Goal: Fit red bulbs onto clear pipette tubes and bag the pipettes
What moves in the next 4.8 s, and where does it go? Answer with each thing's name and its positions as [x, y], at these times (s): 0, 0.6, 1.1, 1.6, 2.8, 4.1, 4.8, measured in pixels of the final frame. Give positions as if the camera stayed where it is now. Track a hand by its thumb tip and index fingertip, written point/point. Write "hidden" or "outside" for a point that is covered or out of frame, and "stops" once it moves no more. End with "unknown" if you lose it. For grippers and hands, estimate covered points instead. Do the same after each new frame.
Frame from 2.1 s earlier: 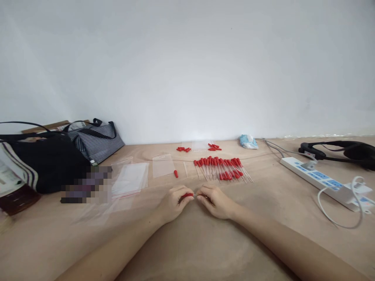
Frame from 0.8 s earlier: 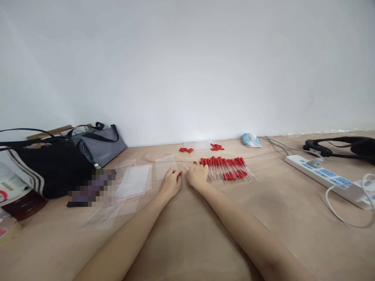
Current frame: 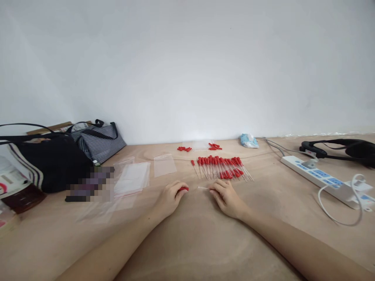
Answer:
red rubber bulb: [184, 189] [190, 190] [190, 194] [189, 196] hidden hidden hidden
clear pipette tube: [205, 188] [200, 191] [200, 195] [200, 194] hidden hidden hidden
clear zip bag: [165, 165] [165, 165] [165, 165] [165, 165] [165, 165] [193, 204] [201, 201]
left hand: [186, 190]/[189, 191] [190, 191]/[195, 192] [194, 195]/[195, 199] [195, 198]/[195, 201] [177, 175]/[171, 169] [193, 217]/[199, 198] [189, 210]/[195, 194]
right hand: [213, 192]/[207, 192] [209, 194]/[204, 196] [205, 196]/[203, 198] [207, 194]/[205, 197] [217, 164]/[214, 163] [220, 233]/[205, 213] [215, 172]/[218, 174]

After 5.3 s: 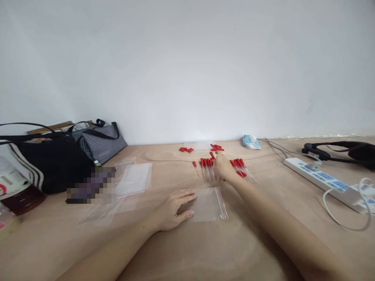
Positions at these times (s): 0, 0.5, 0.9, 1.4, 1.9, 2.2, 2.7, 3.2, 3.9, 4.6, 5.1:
red-bulb pipette: [214, 159] [233, 184] [220, 196] [210, 208] stops
red-bulb pipette: hidden hidden hidden hidden [230, 162] [232, 158] [231, 182] [211, 198] [208, 204] stops
red-bulb pipette: hidden hidden hidden hidden hidden hidden hidden hidden [226, 160] [237, 178] [213, 197]
right hand: [216, 162]/[216, 154] [233, 179]/[237, 172] [227, 195]/[228, 193] [224, 192]/[223, 195] [228, 167]/[229, 163] [230, 162]/[231, 152] [233, 179]/[235, 177] [218, 195]/[218, 198] [220, 157]/[222, 158] [243, 163]/[243, 163] [222, 190]/[224, 190]

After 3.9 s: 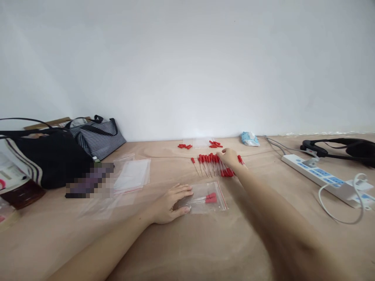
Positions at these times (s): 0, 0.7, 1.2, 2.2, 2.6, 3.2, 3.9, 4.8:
red-bulb pipette: [224, 156] [234, 174] [209, 192] [203, 196] stops
red-bulb pipette: hidden hidden hidden [223, 161] [221, 169] [216, 185] [202, 193] [202, 193]
right hand: [218, 154]/[220, 155] [240, 159]/[240, 160] [219, 185]/[221, 185] [222, 164]/[221, 158] unknown

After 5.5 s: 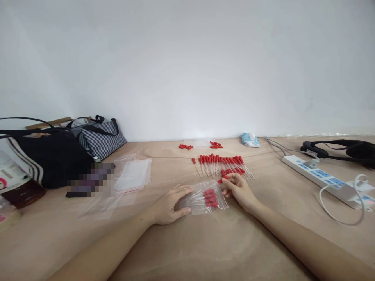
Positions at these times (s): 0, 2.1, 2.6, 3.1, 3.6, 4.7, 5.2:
clear zip bag: [205, 197] [171, 168] stops
clear zip bag: hidden [139, 171] [157, 160] [198, 196] [189, 205] [191, 197] [199, 198]
left hand: [189, 211]/[195, 190] [144, 169]/[128, 169] [158, 166]/[160, 159] [191, 193]/[194, 180] [180, 206]/[192, 204] [202, 213]/[206, 195] [196, 209]/[200, 188]
right hand: [222, 178]/[228, 178] [217, 191]/[213, 195] [217, 191]/[214, 194] [217, 188]/[215, 180] [218, 189]/[215, 186] [214, 207]/[208, 202] [215, 207]/[215, 216]

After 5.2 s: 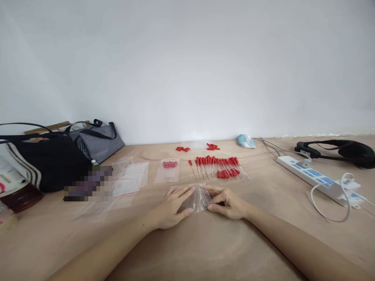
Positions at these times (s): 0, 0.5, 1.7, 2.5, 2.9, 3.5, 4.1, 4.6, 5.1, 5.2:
red-bulb pipette: hidden [227, 167] [221, 176] [198, 200] stops
red-bulb pipette: hidden hidden hidden hidden [229, 164] [226, 158] [214, 181] [196, 193] stops
left hand: [192, 210]/[196, 190] [190, 208]/[193, 190] [190, 208]/[192, 194] [185, 209]/[192, 192] [186, 209]/[191, 197] [185, 211]/[191, 199] [184, 210]/[189, 191] [185, 211]/[190, 191] [185, 212]/[192, 198] [185, 212]/[192, 198]
right hand: [210, 208]/[210, 216] [224, 170]/[223, 170] [224, 172]/[228, 166] [208, 198]/[207, 200] [228, 165]/[228, 164] [228, 161]/[228, 155] [222, 174]/[225, 173] [209, 191]/[207, 196] [225, 174]/[228, 173] [224, 176]/[227, 176]

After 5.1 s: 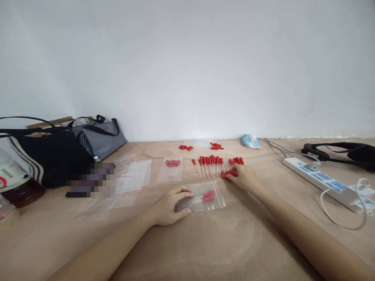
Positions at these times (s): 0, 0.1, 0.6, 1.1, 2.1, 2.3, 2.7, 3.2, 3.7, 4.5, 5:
red-bulb pipette: [232, 171] [232, 171] [245, 160] [231, 177] [206, 190] [205, 192] [201, 194] stops
red-bulb pipette: hidden hidden hidden hidden hidden hidden hidden [221, 162] [228, 174] [202, 192] [200, 192]
right hand: [229, 174]/[232, 173] [228, 177]/[231, 177] [257, 155]/[253, 158] [236, 170]/[236, 174] [215, 182]/[215, 187] [210, 189]/[210, 191] [214, 185]/[214, 189] [218, 166]/[218, 159] [226, 170]/[232, 155] [217, 185]/[221, 185] [213, 191]/[213, 181]

